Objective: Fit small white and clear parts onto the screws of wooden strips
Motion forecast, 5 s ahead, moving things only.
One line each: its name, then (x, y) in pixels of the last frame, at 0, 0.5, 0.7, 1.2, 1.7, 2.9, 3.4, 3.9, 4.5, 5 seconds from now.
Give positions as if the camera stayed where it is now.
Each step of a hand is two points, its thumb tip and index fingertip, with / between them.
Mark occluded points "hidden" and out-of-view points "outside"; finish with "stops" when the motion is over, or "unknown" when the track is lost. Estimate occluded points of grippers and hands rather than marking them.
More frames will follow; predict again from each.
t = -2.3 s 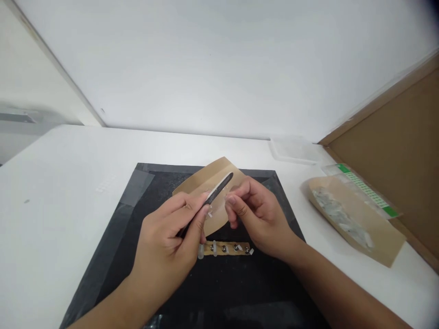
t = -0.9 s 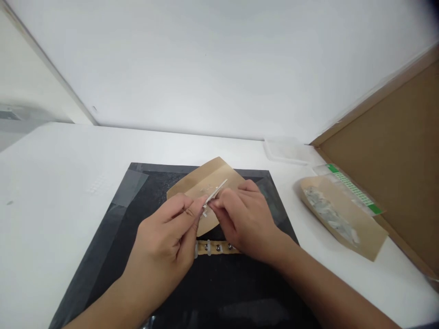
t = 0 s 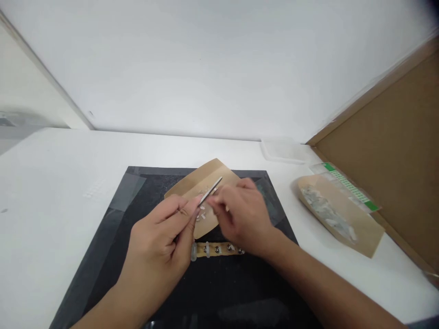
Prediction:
black nail file: (204, 198) (204, 197) (205, 199) (147, 180) (151, 185) (147, 195) stops
clear artificial nail tip: (207, 199) (211, 193) (207, 202) (219, 204) (225, 203) (211, 215) (214, 211) (210, 212) (216, 220) (220, 226)
left hand: (196, 213)/(212, 203) (195, 213)/(212, 207) (199, 213)/(214, 204) (147, 184)/(152, 170) (158, 183)/(161, 178) (208, 217)/(214, 218) (201, 204)/(203, 211) (204, 208)/(205, 212) (210, 219)/(205, 211) (218, 225)/(210, 214)
right hand: (213, 198)/(221, 210) (213, 196)/(220, 208) (210, 202)/(218, 214) (223, 203)/(229, 208) (228, 203)/(232, 206) (213, 217)/(218, 225) (217, 214)/(223, 216) (221, 220)/(219, 220) (226, 220)/(232, 237) (229, 237)/(239, 251)

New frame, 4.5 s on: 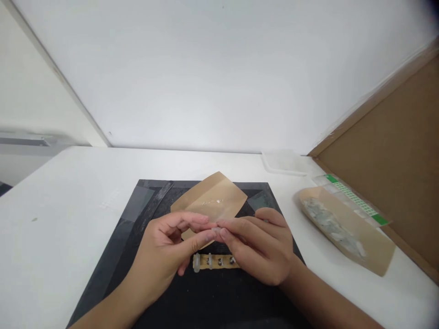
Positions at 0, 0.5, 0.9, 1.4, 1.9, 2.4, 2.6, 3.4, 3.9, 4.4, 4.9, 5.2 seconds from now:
clear artificial nail tip: (217, 230) (221, 237) (225, 239) (224, 240) (224, 239) (222, 238) (221, 239) (217, 240) (221, 239) (219, 234) (217, 231) (220, 238)
left hand: (211, 230)/(207, 223) (219, 236)/(212, 226) (223, 236)/(209, 225) (223, 237)/(207, 226) (221, 236)/(211, 229) (218, 241)/(213, 236) (216, 240)/(212, 239) (213, 238)/(214, 243) (210, 227)/(208, 233) (206, 219)/(208, 228) (215, 226)/(198, 226) (218, 227)/(188, 230)
right hand: (225, 231)/(231, 247) (229, 247)/(238, 262) (220, 248)/(240, 253) (215, 246)/(233, 237) (216, 242)/(229, 234) (217, 245)/(225, 234) (219, 242)/(225, 235) (220, 241)/(226, 240) (218, 248)/(229, 242) (214, 244)/(225, 235) (211, 236)/(222, 230) (211, 248)/(226, 232)

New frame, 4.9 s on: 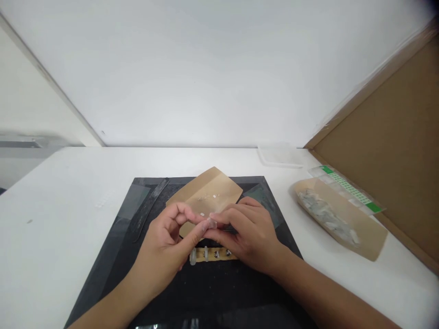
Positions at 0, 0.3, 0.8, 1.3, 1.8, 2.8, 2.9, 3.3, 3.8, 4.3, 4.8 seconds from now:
clear artificial nail tip: (211, 224) (214, 230) (215, 237) (216, 241) (222, 253) (217, 254) (217, 254) hidden hidden hidden (219, 253)
left hand: (209, 219)/(192, 221) (211, 220)/(183, 224) (214, 225)/(184, 228) (216, 230)/(188, 232) (205, 231)/(198, 242) (208, 261)/(209, 264) (209, 261)/(209, 265) (216, 263)/(217, 263) (218, 258)/(217, 262) (217, 259)/(219, 259) (216, 258)/(213, 259)
right hand: (205, 229)/(216, 223) (205, 241)/(219, 225) (211, 256)/(218, 232) (214, 256)/(216, 235) (222, 270)/(222, 244) (216, 272)/(219, 249) (216, 271)/(218, 249) (216, 270)/(220, 251) (226, 278)/(222, 228) (230, 256)/(229, 230) (231, 257)/(229, 242)

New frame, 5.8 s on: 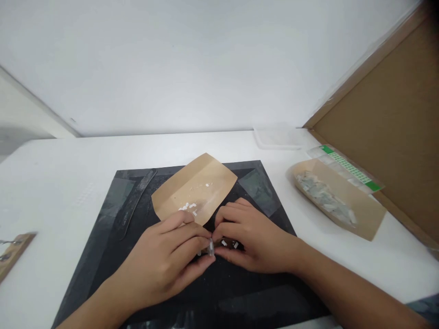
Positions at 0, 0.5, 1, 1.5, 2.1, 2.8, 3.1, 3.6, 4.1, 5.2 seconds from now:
left hand: (210, 252)/(213, 249) (210, 252)/(214, 248) (207, 253)/(213, 253) (212, 252)/(208, 257) (213, 262)/(213, 257) (211, 250)/(210, 247) (211, 251)/(207, 244) (208, 248)/(209, 248) (209, 250)/(212, 247) (208, 250)/(215, 250)

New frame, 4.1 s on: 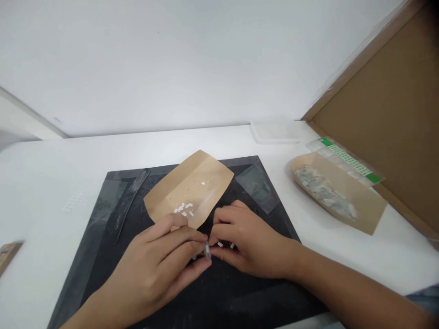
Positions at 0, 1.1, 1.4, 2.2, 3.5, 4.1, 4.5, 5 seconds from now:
clear artificial nail tip: (207, 251) (208, 252) (208, 249) (188, 226) (203, 238) (206, 242) (175, 205) (170, 202)
left hand: (205, 252)/(208, 250) (205, 252)/(211, 253) (203, 249)/(210, 253) (184, 227)/(189, 234) (193, 237)/(198, 242) (196, 244)/(206, 245) (170, 212)/(174, 206) (165, 207)/(168, 205)
right hand: (212, 250)/(212, 247) (212, 250)/(212, 247) (211, 251)/(212, 247) (211, 262)/(211, 250) (205, 259)/(210, 240) (212, 242)/(210, 239) (219, 260)/(220, 240) (221, 249)/(226, 242)

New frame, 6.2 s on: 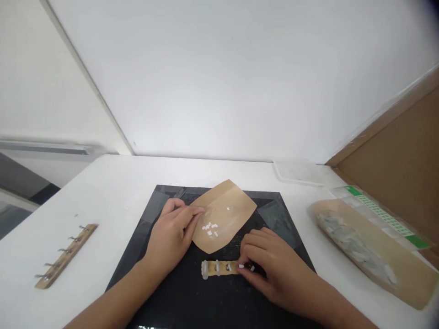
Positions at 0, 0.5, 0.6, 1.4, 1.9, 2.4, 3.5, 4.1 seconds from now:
clear artificial nail tip: (203, 213) (204, 219) (203, 219) (51, 255) (71, 237) (76, 239) (67, 244) (67, 244)
left hand: (196, 214)/(204, 210) (201, 220)/(207, 217) (200, 218)/(207, 214) (83, 238)/(72, 230) (77, 239)/(72, 240) (81, 239)/(55, 232) (65, 249)/(10, 243) (52, 270)/(51, 270)

